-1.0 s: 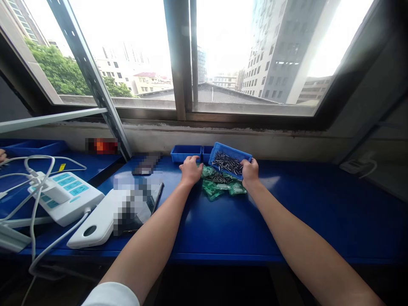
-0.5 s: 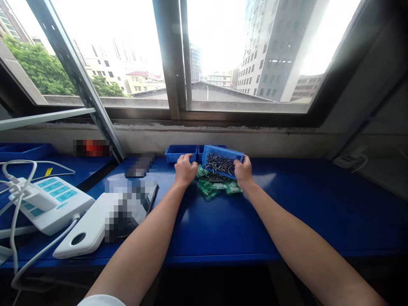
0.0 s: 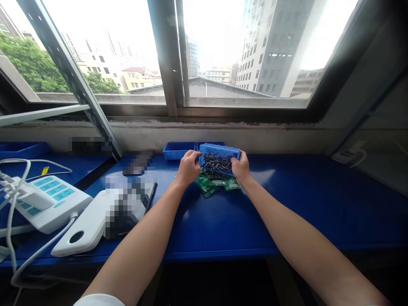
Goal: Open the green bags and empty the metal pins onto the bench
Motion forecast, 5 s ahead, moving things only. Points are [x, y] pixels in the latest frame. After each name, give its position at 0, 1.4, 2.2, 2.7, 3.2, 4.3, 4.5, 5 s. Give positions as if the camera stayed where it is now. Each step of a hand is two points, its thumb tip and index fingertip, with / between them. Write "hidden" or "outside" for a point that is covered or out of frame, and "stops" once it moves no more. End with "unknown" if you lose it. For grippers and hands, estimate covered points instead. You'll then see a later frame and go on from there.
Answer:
blue plastic bin: [219, 159] [217, 155] [212, 158] [216, 154] [239, 152] [220, 144] [218, 151] [211, 145]
heap of metal pins: [217, 165] [216, 173] [211, 177] stops
left hand: [196, 161]/[204, 155] [198, 162]/[208, 160] [183, 152]/[190, 153] [182, 147]/[190, 155] [200, 162]/[191, 160] [200, 153]/[191, 142] [198, 150]/[192, 144] [194, 149]/[197, 155]
right hand: [233, 158]/[234, 151] [231, 160]/[231, 150] [227, 163]/[228, 151] [230, 159]/[234, 148] [253, 148]/[253, 150] [237, 146]/[241, 144] [236, 145]/[234, 146] [222, 159]/[223, 154]

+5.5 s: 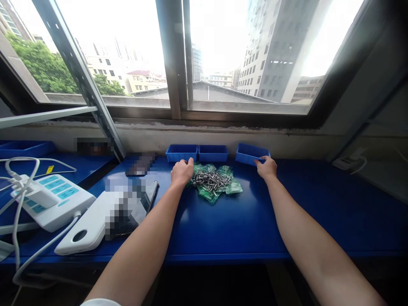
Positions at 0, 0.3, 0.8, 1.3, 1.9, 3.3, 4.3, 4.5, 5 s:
blue plastic bin: [252, 155] [248, 158] [242, 155] stops
left hand: [191, 158]/[190, 165] [192, 158]/[189, 168] [194, 159]/[189, 166] [201, 161]/[195, 161] [208, 169]/[201, 163] [206, 169]/[204, 165] [211, 173]/[205, 165] [212, 174]/[205, 165] [207, 166]/[205, 163]
right hand: [255, 160]/[259, 159] [252, 162]/[261, 157] [246, 163]/[254, 153] [244, 164]/[252, 154] [215, 181]/[215, 170] [219, 174]/[216, 168] stops

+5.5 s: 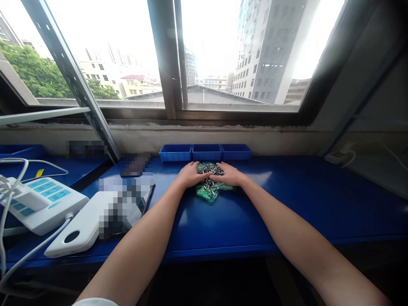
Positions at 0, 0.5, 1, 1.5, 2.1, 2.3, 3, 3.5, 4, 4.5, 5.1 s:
single metal pin: hidden hidden hidden hidden hidden hidden hidden [214, 163] [213, 163] [212, 161] [231, 148]
left hand: [210, 173]/[199, 162] [205, 166]/[199, 162] [208, 169]/[200, 162] [203, 163]/[199, 161] [194, 164]/[196, 165] [196, 168]/[198, 168] [212, 168]/[214, 166] [208, 163]/[209, 167] [206, 163]/[209, 164] [204, 161]/[206, 155] [190, 163]/[191, 159]
right hand: [211, 178]/[216, 163] [213, 173]/[217, 163] [213, 175]/[215, 165] [216, 171]/[218, 162] [219, 169]/[217, 164] [216, 173]/[213, 169] [215, 166]/[211, 168] [217, 164]/[215, 166] [216, 165]/[214, 164] [218, 163]/[214, 162] [230, 164]/[231, 152]

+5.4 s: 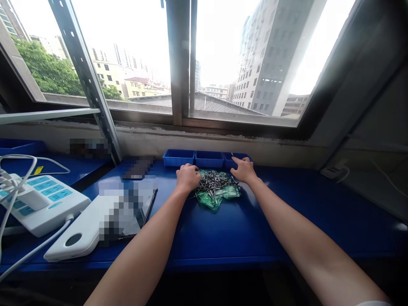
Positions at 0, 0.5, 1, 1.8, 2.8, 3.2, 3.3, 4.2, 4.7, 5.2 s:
single metal pin: hidden [213, 167] [219, 170] [228, 155] hidden hidden hidden hidden hidden hidden
left hand: [198, 172]/[198, 172] [207, 170]/[207, 162] [212, 171]/[214, 168] [196, 168]/[196, 170] [197, 162]/[197, 170] [198, 160]/[197, 171] [198, 162]/[196, 170] [201, 164]/[200, 168] [209, 166]/[210, 166] [207, 168]/[203, 159]
right hand: [232, 169]/[232, 158] [221, 170]/[217, 168] [223, 170]/[220, 170] [232, 165]/[229, 158] [233, 162]/[229, 157] [234, 161]/[230, 156] [234, 161]/[230, 156] [235, 160]/[231, 157] [215, 164]/[212, 162] [224, 162]/[219, 161]

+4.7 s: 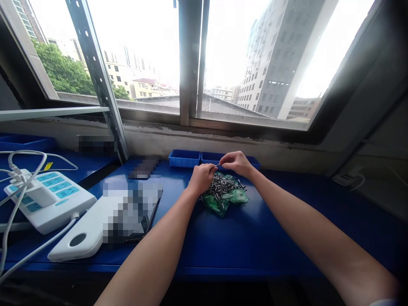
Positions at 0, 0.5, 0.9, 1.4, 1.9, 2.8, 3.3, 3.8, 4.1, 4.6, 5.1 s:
single metal pin: hidden hidden hidden hidden hidden hidden [222, 172] [224, 171] [227, 164] [236, 161] [238, 157]
left hand: [216, 168]/[218, 168] [214, 170]/[210, 160] [209, 169]/[208, 166] [208, 170]/[207, 168] [213, 174]/[210, 172] [222, 177]/[224, 174] [219, 174]/[222, 177] [216, 173]/[219, 176] [211, 167]/[212, 170] [205, 167]/[205, 170] [207, 167]/[204, 172]
right hand: [223, 166]/[220, 164] [232, 165]/[227, 163] [242, 164]/[239, 158] [237, 164]/[237, 155] [228, 177]/[227, 175] [223, 171]/[223, 169] [225, 168]/[225, 171] [233, 164]/[224, 172] [239, 159]/[229, 166] [246, 159]/[236, 162] [242, 162]/[237, 161]

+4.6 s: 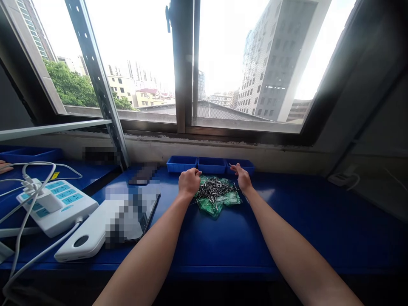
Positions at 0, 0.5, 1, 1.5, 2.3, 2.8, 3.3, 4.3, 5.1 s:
single metal pin: hidden hidden hidden hidden hidden [215, 177] [214, 175] [234, 161] hidden
left hand: [200, 172]/[201, 175] [202, 172]/[200, 176] [202, 170]/[200, 176] [201, 175]/[201, 175] [211, 183]/[208, 178] [214, 180]/[215, 175] [210, 175]/[211, 178] [201, 172]/[198, 176] [205, 178]/[200, 180]
right hand: [238, 163]/[231, 166] [236, 166]/[232, 165] [229, 173]/[230, 164] [229, 171]/[228, 167] [220, 183]/[220, 185] [217, 175]/[216, 176] [215, 173]/[216, 176] [230, 175]/[233, 164] [226, 177]/[225, 177]

